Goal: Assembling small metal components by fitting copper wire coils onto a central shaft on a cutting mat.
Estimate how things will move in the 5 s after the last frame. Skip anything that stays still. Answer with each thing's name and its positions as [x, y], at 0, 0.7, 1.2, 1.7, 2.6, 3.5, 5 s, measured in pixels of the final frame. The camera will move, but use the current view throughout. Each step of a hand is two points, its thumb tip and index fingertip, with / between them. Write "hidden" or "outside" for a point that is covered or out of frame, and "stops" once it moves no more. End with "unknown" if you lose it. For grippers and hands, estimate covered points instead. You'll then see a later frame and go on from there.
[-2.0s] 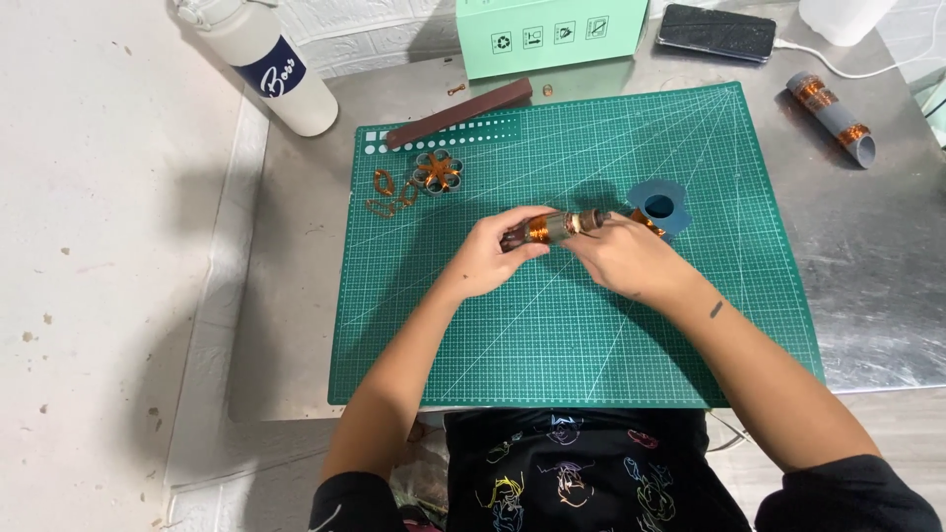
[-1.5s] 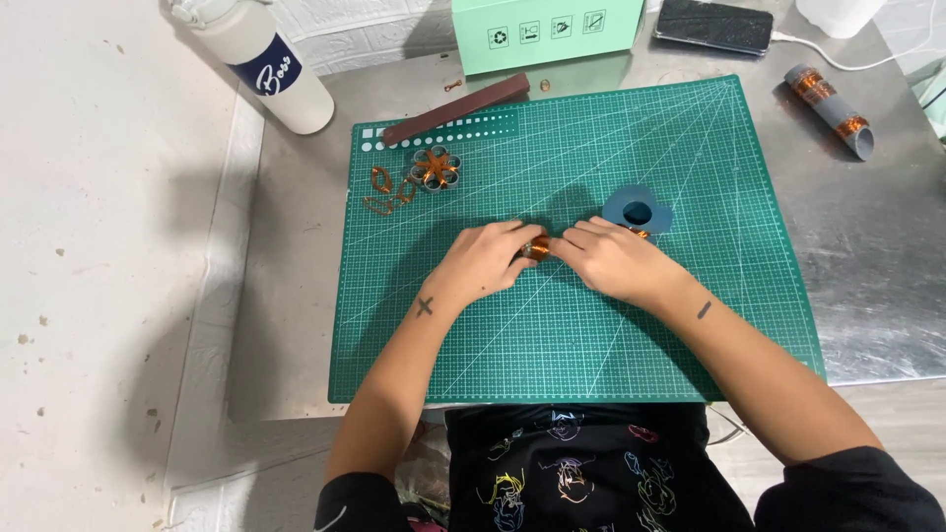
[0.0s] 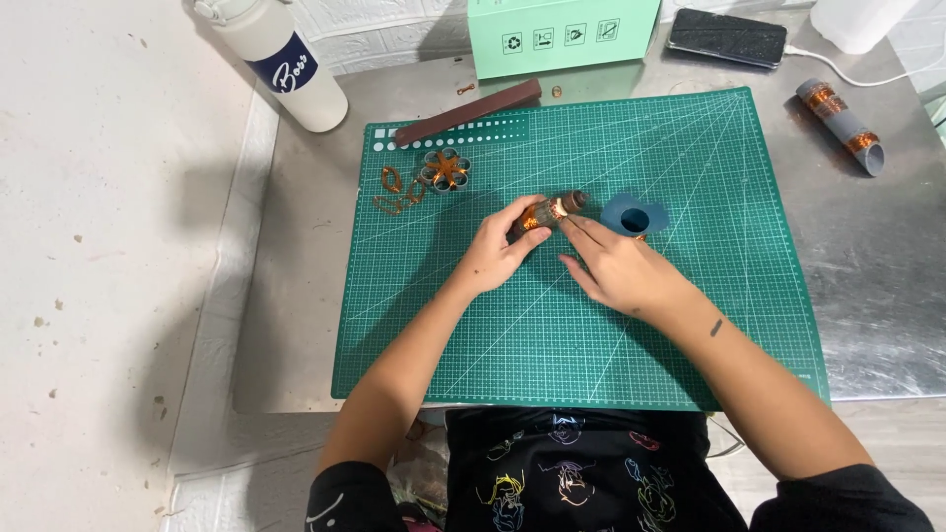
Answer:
copper-wire-wrapped cylindrical tool: [545, 213] [510, 185] [381, 119] [108, 72] [544, 194] [588, 257] [564, 229]
blue spool of copper wire: [633, 222] [604, 229] [601, 287] [717, 250] [743, 174] stops
left hand: [549, 231]/[552, 203] [514, 199]/[519, 182] [391, 132]/[402, 135] [128, 80]/[136, 85] [556, 211]/[542, 182] [576, 265]/[585, 239] [559, 241]/[565, 210]
right hand: [566, 258]/[561, 228] [583, 246]/[585, 195] [582, 303]/[561, 244] [695, 276]/[686, 205] [567, 237]/[556, 186] [610, 224]/[597, 226] [588, 238]/[580, 245]

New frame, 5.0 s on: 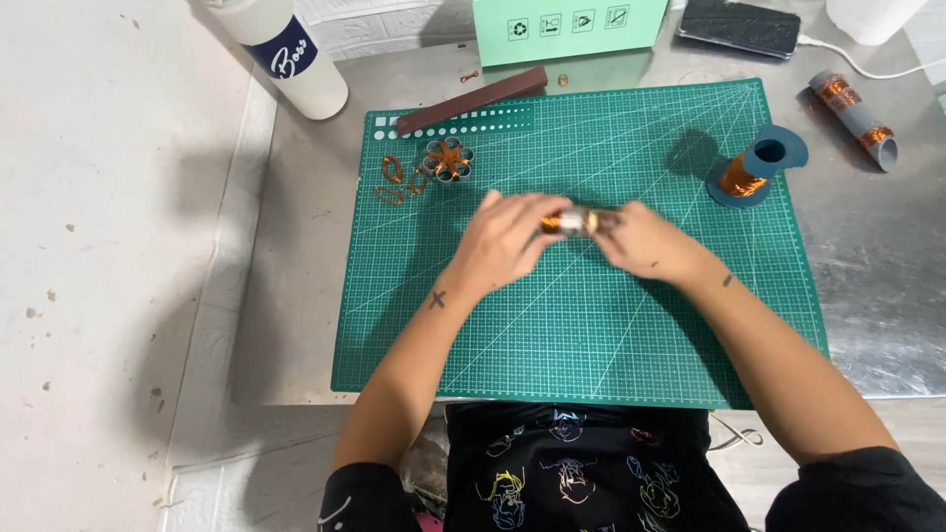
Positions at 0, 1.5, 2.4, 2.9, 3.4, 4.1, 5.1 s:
copper-wire-wrapped cylindrical tool: [568, 223] [588, 244] [562, 228] [559, 250] [545, 201] [564, 247] [550, 200]
left hand: [562, 235]/[569, 203] [576, 258]/[586, 223] [563, 245]/[570, 202] [548, 266]/[567, 235] [542, 219]/[541, 186] [557, 261]/[570, 234] [550, 217]/[553, 185]
right hand: [591, 232]/[583, 239] [613, 215]/[614, 225] [592, 238]/[597, 256] [596, 218]/[579, 223] [575, 237]/[574, 242] [589, 218]/[582, 230] [576, 241]/[566, 214]

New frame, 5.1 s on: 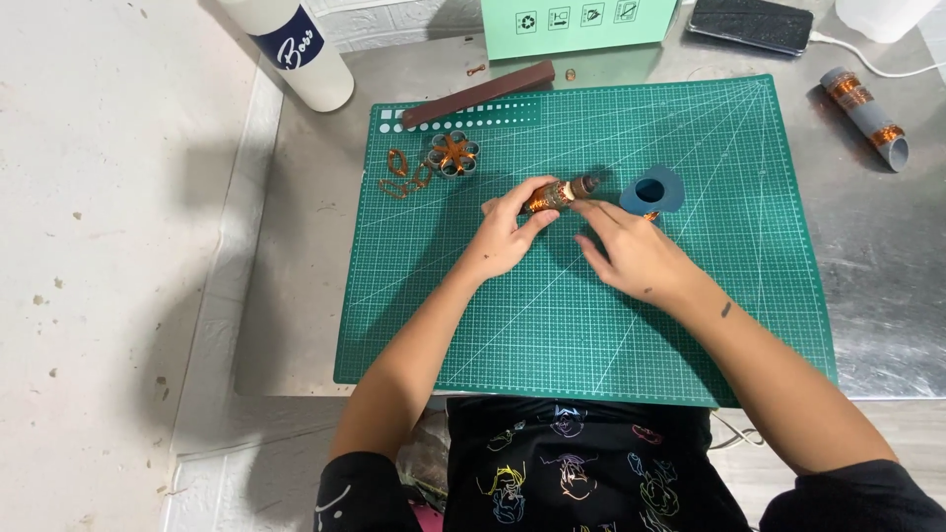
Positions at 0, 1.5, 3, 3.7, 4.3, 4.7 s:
copper-wire-wrapped cylindrical tool: [556, 195] [296, 134] [562, 203] [571, 233] [544, 205] [597, 268]
blue spool of copper wire: [649, 198] [669, 213] [720, 170] stops
left hand: [556, 212]/[560, 180] [311, 138]/[297, 127] [564, 220]/[570, 185] [560, 252]/[563, 224] [538, 228]/[530, 200] [573, 287]/[580, 257]
right hand: [582, 237]/[572, 209] [655, 230]/[672, 150] [584, 223]/[590, 238] [606, 219]/[590, 219] [582, 261]/[560, 260] [623, 210]/[621, 220]

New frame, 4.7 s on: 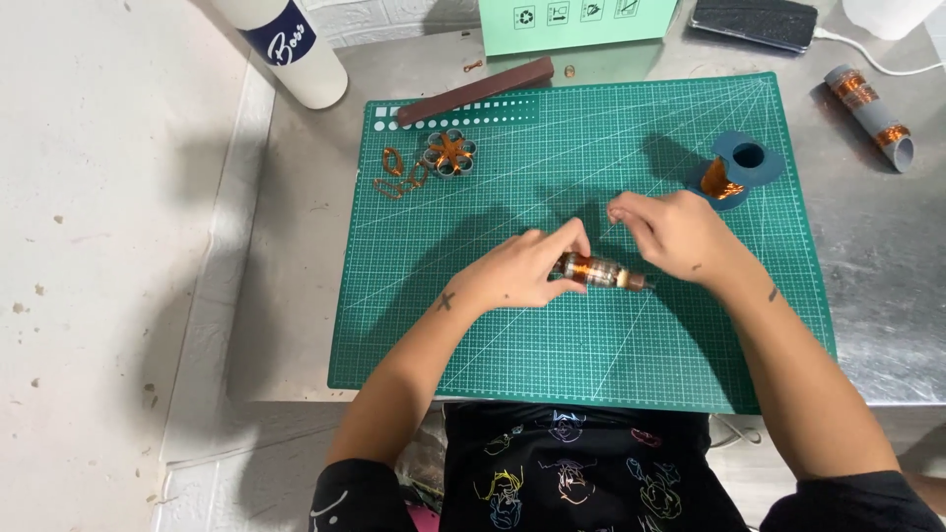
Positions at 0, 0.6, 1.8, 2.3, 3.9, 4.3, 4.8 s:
copper-wire-wrapped cylindrical tool: [597, 272] [567, 251] [551, 220] [574, 282] [543, 201] [525, 182] [456, 143]
blue spool of copper wire: [732, 171] [732, 171] [732, 171] [732, 171] [732, 171] [625, 244] [631, 260]
left hand: [573, 291]/[580, 261] [549, 270]/[560, 243] [532, 245]/[534, 214] [557, 296]/[570, 262] [547, 228]/[550, 186] [537, 204]/[544, 171] [472, 166]/[479, 151]
right hand: [624, 212]/[622, 222] [595, 241]/[579, 248] [576, 248]/[575, 255] [591, 248]/[587, 256] outside [592, 270]/[615, 228] [592, 290]/[595, 214]

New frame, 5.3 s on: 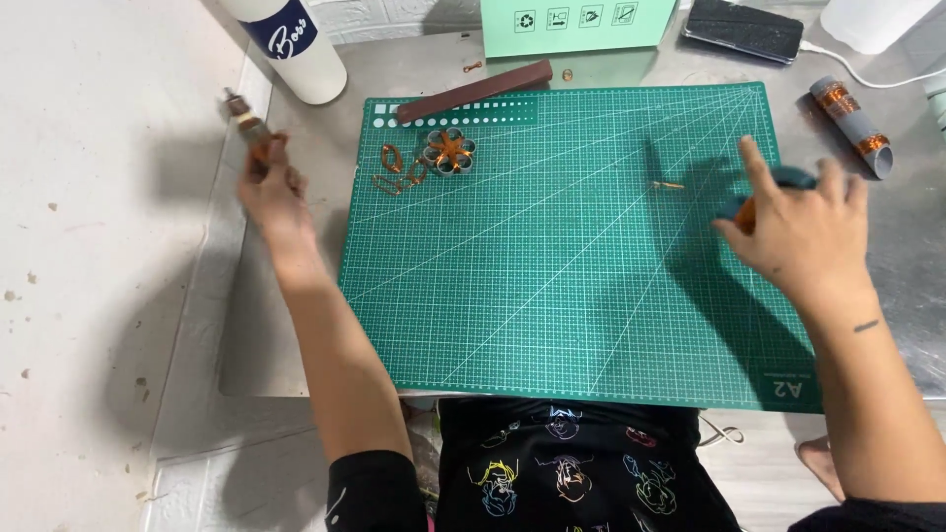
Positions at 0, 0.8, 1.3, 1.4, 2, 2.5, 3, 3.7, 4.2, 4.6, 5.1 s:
copper-wire-wrapped cylindrical tool: [254, 133] [535, 188] [543, 206] [552, 216] [590, 265] [582, 233] [552, 210] [553, 223] [595, 269] [552, 206] [594, 254]
left hand: [280, 141]/[284, 136] [547, 216]/[553, 181] [541, 228]/[547, 194] [543, 242]/[550, 218] [598, 287]/[583, 255] [581, 253]/[587, 214] [551, 224]/[550, 200] [555, 236]/[556, 219] [592, 288]/[597, 246] [553, 223]/[557, 191] [586, 274]/[592, 238]
right hand: [710, 226]/[747, 137] [555, 236]/[555, 191] [583, 241]/[570, 236] [587, 236]/[575, 233] [612, 200]/[600, 206] [595, 223]/[581, 217] [577, 251]/[571, 249] [599, 245]/[583, 243] [609, 210]/[596, 226] [579, 250]/[557, 251] [615, 221]/[597, 222]

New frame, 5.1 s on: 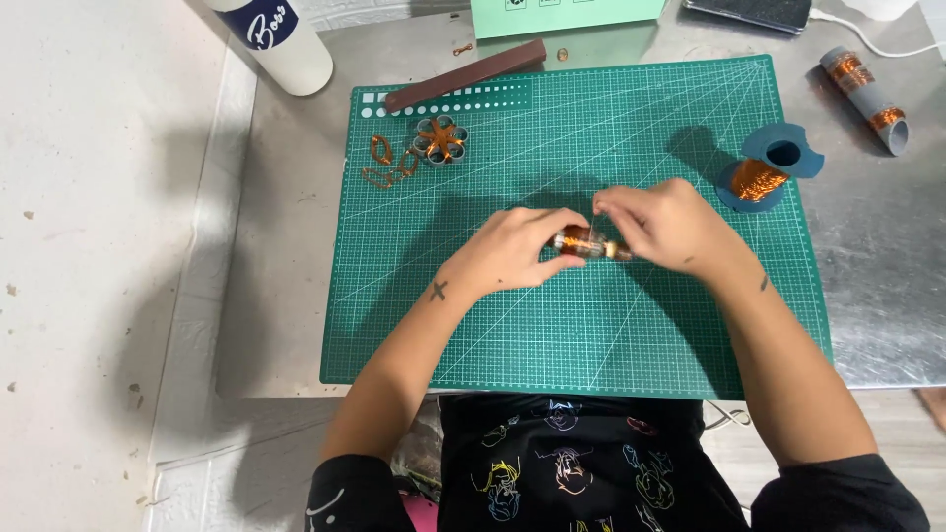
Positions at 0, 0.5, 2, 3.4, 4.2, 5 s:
copper-wire-wrapped cylindrical tool: [588, 244] [534, 188] [565, 226] [553, 222] [556, 210] [508, 150]
blue spool of copper wire: [766, 170] [766, 170] [766, 170] [766, 170] [766, 170] [617, 237]
left hand: [580, 264]/[586, 227] [535, 209]/[533, 168] [557, 249]/[565, 196] [542, 242]/[552, 206] [560, 230]/[566, 189] [521, 166]/[520, 149]
right hand: [609, 209]/[591, 209] [571, 247]/[560, 252] [588, 222]/[583, 233] [573, 227]/[573, 225] [581, 215]/[588, 221] [591, 255]/[586, 186]

